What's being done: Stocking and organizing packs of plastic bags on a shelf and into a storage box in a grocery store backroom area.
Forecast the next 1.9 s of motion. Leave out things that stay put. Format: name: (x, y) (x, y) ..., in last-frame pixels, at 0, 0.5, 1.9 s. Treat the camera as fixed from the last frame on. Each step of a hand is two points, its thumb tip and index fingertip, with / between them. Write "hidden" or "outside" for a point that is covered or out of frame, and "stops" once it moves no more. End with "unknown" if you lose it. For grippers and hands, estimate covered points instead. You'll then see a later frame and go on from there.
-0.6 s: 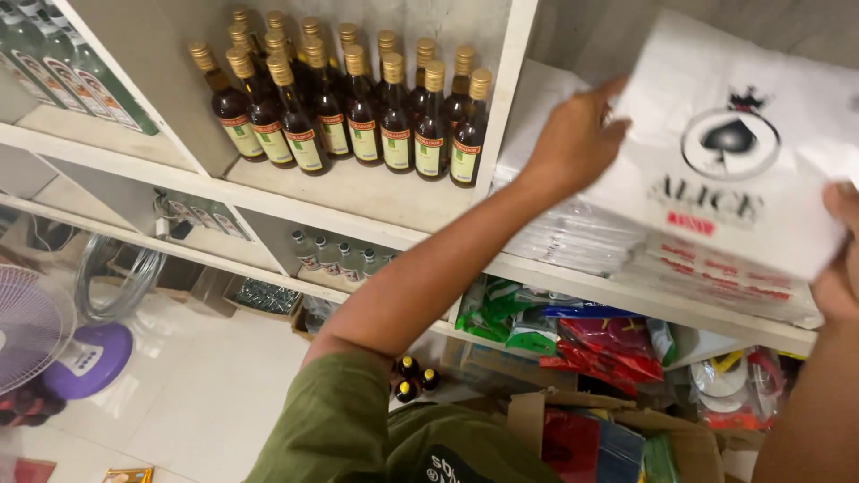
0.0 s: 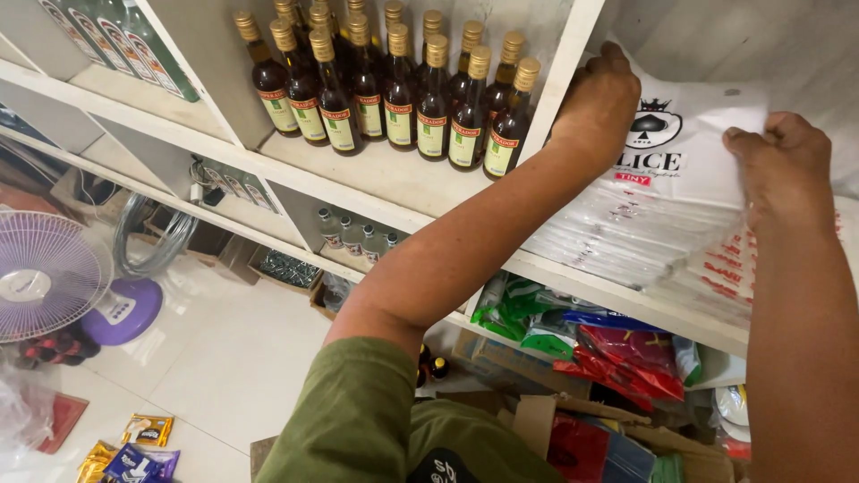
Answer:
white Alice Tiny plastic bag pack: (664, 134) (669, 138) (730, 209)
left hand: (603, 104)/(606, 50) (614, 124)/(600, 102) (684, 173)/(666, 155)

